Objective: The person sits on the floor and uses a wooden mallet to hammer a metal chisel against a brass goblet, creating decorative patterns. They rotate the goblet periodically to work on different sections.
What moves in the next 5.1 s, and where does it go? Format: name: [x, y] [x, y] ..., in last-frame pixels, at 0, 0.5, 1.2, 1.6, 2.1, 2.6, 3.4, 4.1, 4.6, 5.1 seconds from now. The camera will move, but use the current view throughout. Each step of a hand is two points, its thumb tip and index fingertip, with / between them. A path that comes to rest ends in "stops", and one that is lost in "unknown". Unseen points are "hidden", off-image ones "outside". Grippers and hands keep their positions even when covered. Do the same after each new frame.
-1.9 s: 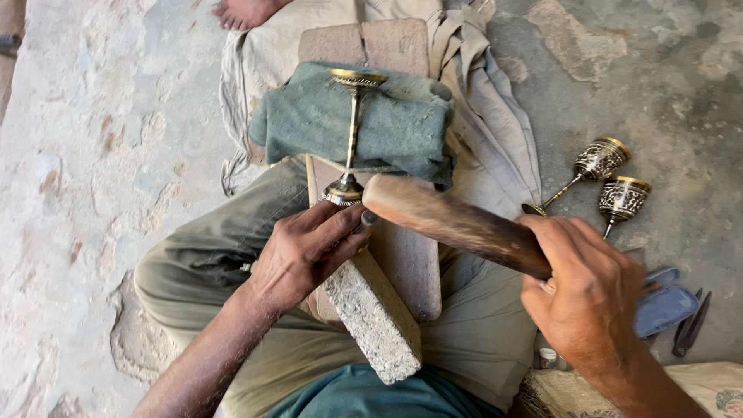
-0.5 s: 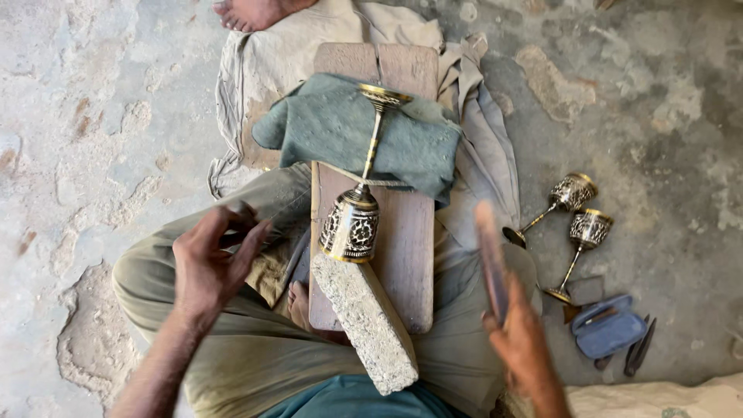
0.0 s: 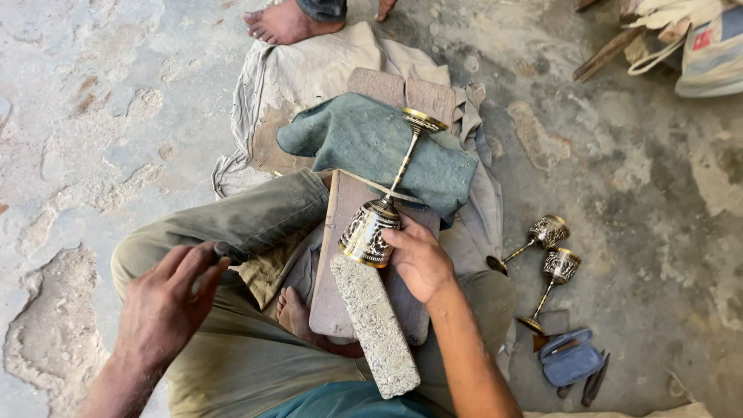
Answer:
engraved brass goblet: [388, 200] [396, 199] [397, 200] [407, 203] [414, 205] [415, 199] [412, 199] [411, 199] [411, 197] [404, 194]
wooden mallet stick: hidden hidden [523, 319] [573, 334] [554, 353] [606, 360] [596, 370] [587, 342] [592, 334] [566, 314]
metal chisel: [214, 255] [296, 232] [399, 228] [421, 254] [431, 267] [426, 241] [427, 256] [428, 255] [425, 250] [415, 245]
left hand: [221, 271]/[212, 250] [318, 258]/[310, 242] [388, 250]/[402, 221] [404, 267]/[437, 248] [406, 266]/[442, 262] [420, 259]/[458, 232] [410, 266]/[455, 255] [410, 264]/[450, 246] [410, 260]/[446, 240] [407, 260]/[446, 238]
right hand: [387, 233]/[375, 208] [466, 266]/[478, 244] [513, 305]/[515, 286] [492, 359]/[517, 333] [501, 355]/[524, 355] [499, 364]/[531, 348] [498, 368]/[515, 363] [513, 356]/[534, 348] [519, 349]/[540, 339] [523, 348]/[544, 333]

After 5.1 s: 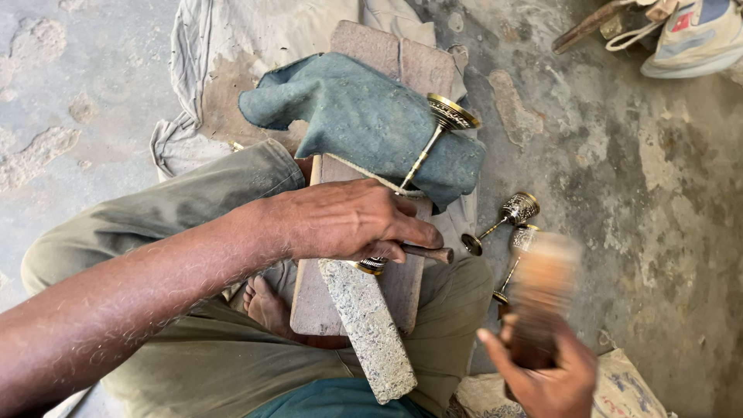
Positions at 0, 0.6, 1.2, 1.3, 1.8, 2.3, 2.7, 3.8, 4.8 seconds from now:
wooden mallet stick: [539, 308] [619, 348] [566, 282] [596, 296] [493, 282] [580, 276] [592, 271] [522, 255] [511, 249]
metal chisel: [421, 251] [423, 249] [421, 232] [422, 233] [421, 242] [420, 238] [416, 235] [419, 232] [418, 223]
left hand: [414, 268]/[455, 245] [407, 266]/[445, 243] [404, 252]/[439, 219] [407, 255]/[443, 221] [400, 260]/[441, 234] [407, 261]/[448, 226] [405, 257]/[438, 224] [403, 256]/[436, 222] [400, 248]/[432, 214]
right hand: [498, 338]/[519, 325] [523, 328]/[542, 323] [484, 295]/[512, 281] [506, 298]/[533, 284] [494, 311]/[505, 281] [512, 298]/[527, 277] [519, 295]/[535, 269] [522, 296]/[527, 260] [530, 280]/[535, 250]

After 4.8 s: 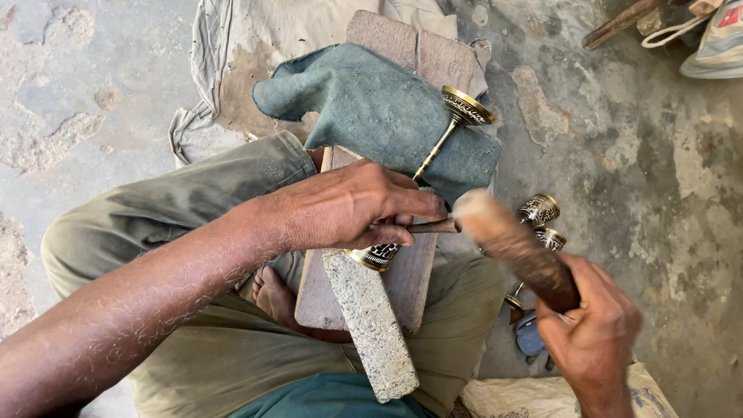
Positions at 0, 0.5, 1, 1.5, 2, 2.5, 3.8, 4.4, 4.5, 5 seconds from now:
wooden mallet stick: [522, 255] [542, 247] [533, 235] [520, 242] [526, 243] [582, 233] [615, 206] [648, 208] [541, 218] [644, 200]
metal chisel: [426, 228] [425, 226] [423, 222] [421, 222] [424, 222] [424, 225] [419, 211] stops
left hand: [408, 252]/[441, 219] [412, 245]/[446, 207] [407, 247]/[439, 207] [409, 249]/[438, 208] [413, 248]/[440, 211] [419, 249]/[446, 212] [406, 240]/[427, 201] [409, 234]/[430, 194] [408, 235]/[435, 195] [409, 237]/[431, 200]
right hand: [542, 288]/[548, 257] [543, 288]/[562, 259] [543, 288]/[548, 253] [547, 293]/[556, 255] [552, 284]/[554, 250] [550, 278]/[560, 245] [543, 267]/[550, 235] [570, 261]/[584, 237] [561, 273]/[561, 243] [555, 277]/[559, 253]

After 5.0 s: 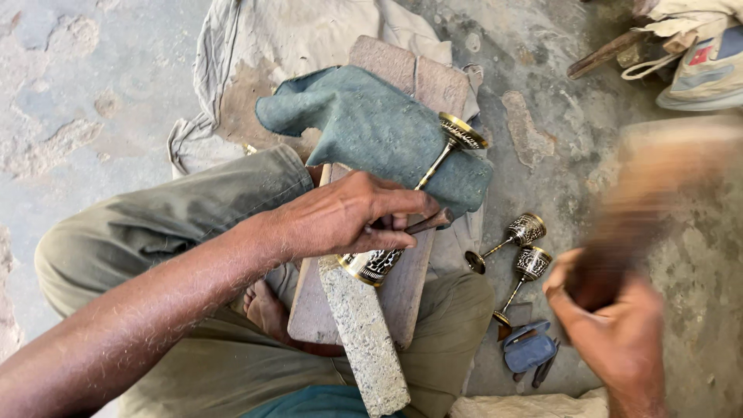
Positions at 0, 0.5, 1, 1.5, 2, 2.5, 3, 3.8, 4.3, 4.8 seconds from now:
wooden mallet stick: [633, 221] [621, 219] [516, 253] [572, 234] [614, 291] [614, 296] [484, 291] [633, 248] [491, 310] [485, 323]
metal chisel: [423, 224] [423, 226] [419, 229] [423, 231] [425, 223] [419, 225] [429, 244] [421, 203] [177, 254] [341, 230]
left hand: [410, 251]/[432, 216] [410, 252]/[436, 215] [409, 256]/[434, 218] [413, 253]/[438, 219] [418, 249]/[425, 222] [409, 248]/[422, 219] [418, 264]/[452, 232] [409, 229]/[412, 201] [176, 282]/[182, 245] [350, 261]/[344, 243]
right hand: [549, 292]/[553, 269] [543, 290]/[548, 264] [540, 288]/[543, 261] [542, 276]/[548, 252] [502, 300]/[520, 295] [510, 307]/[526, 305] [477, 326]/[488, 320] [547, 248]/[565, 233] [411, 294]/[432, 285] [410, 297]/[427, 290]

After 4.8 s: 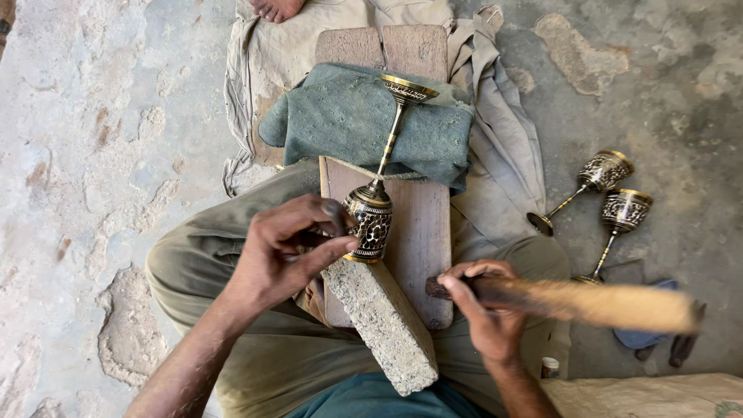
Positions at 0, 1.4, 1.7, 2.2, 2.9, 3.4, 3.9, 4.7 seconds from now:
wooden mallet stick: [557, 302] [491, 237] [465, 262] [496, 253] [473, 267] [487, 269] [513, 233] [481, 226]
metal chisel: [334, 218] [384, 223] [378, 231] [390, 231] [386, 233] [381, 229] [361, 203] [378, 210]
left hand: [349, 245]/[341, 229] [381, 249]/[384, 221] [381, 250]/[389, 219] [383, 250]/[398, 217] [378, 252]/[399, 218] [375, 244]/[388, 214] [369, 235]/[360, 205] [374, 241]/[377, 213]
right hand: [454, 279]/[472, 269] [511, 313]/[533, 274] [502, 311]/[525, 280] [500, 306]/[529, 279] [499, 317]/[522, 286] [499, 311]/[530, 283] [497, 292]/[527, 262] [505, 296]/[523, 255]

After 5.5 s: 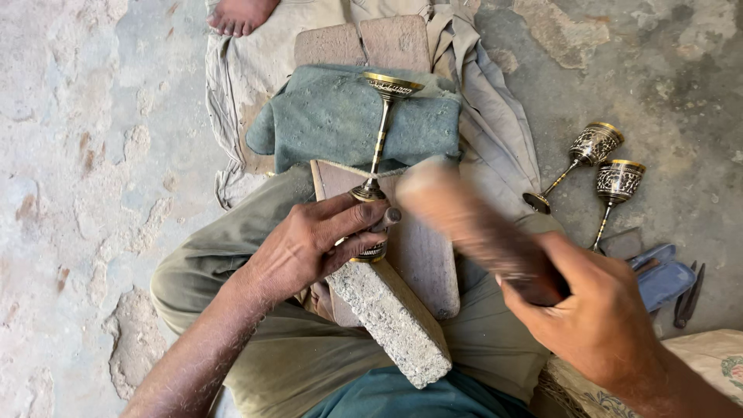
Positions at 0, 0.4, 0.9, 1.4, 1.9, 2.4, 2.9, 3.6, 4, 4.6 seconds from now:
wooden mallet stick: [488, 236] [491, 248] [540, 236] [495, 253] [557, 237] [505, 261] [573, 273] [522, 293] [529, 295] [623, 273]
metal chisel: [383, 219] [386, 224] [390, 225] [388, 227] [386, 230] [392, 228] [403, 233] [401, 243] [403, 245] [387, 209]
left hand: [380, 243]/[388, 211] [381, 247]/[393, 212] [382, 251]/[395, 212] [382, 250]/[394, 211] [380, 250]/[390, 215] [382, 250]/[396, 212] [384, 257]/[405, 222] [381, 263]/[413, 231] [380, 261]/[412, 231] [378, 238]/[394, 206]
right hand: [511, 292]/[532, 260] [512, 299]/[535, 262] [511, 293]/[542, 259] [520, 302]/[547, 271] [503, 305]/[525, 275] [517, 315]/[548, 284] [521, 319]/[553, 297] [520, 347]/[540, 313] [535, 355]/[548, 321] [527, 330]/[546, 307]

